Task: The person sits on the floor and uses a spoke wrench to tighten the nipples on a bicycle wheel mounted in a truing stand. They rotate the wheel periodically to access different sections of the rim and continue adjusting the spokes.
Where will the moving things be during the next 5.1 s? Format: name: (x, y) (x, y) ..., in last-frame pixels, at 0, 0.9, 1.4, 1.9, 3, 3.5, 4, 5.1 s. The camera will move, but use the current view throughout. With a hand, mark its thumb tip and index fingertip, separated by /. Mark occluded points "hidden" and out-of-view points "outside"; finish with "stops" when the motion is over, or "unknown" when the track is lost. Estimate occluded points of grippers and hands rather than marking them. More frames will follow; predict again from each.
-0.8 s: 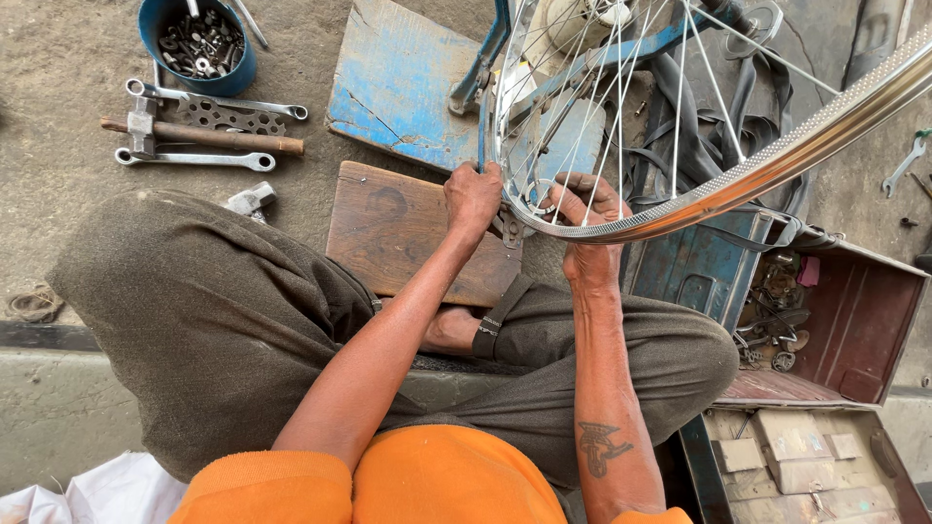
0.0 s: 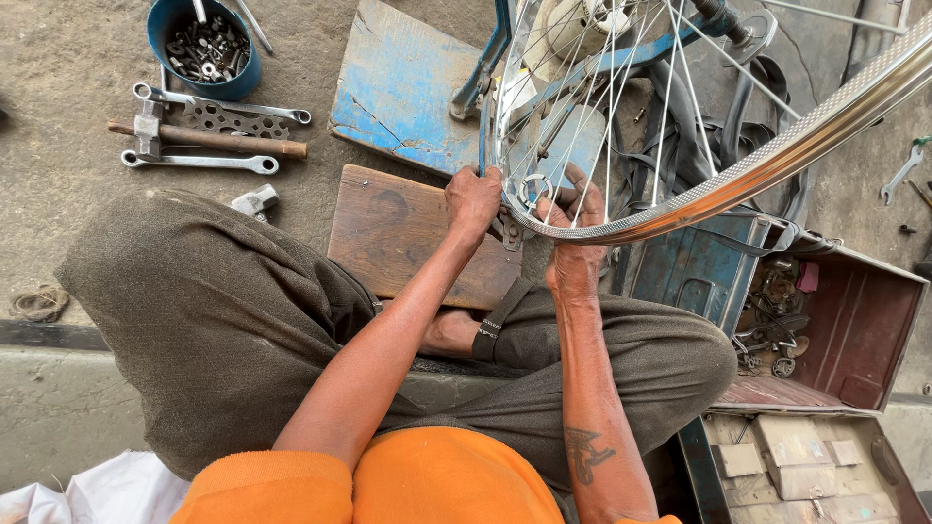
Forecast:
round metal spoke wrench: (536, 189) (538, 188) (558, 198) (626, 200) (568, 188) (568, 173) (568, 168) (547, 191)
left hand: (493, 168)/(489, 186) (495, 165)/(491, 189) (485, 140)/(470, 146) (593, 139)/(562, 102) (635, 123)/(591, 118) (589, 125)/(569, 146) (562, 142)/(553, 155) (551, 168)/(563, 159)
right hand: (544, 204)/(569, 169) (546, 198)/(556, 179) (565, 194)/(572, 174) (643, 214)/(649, 196) (580, 201)/(589, 182) (588, 182)/(590, 163) (584, 177)/(591, 156) (564, 178)/(564, 171)

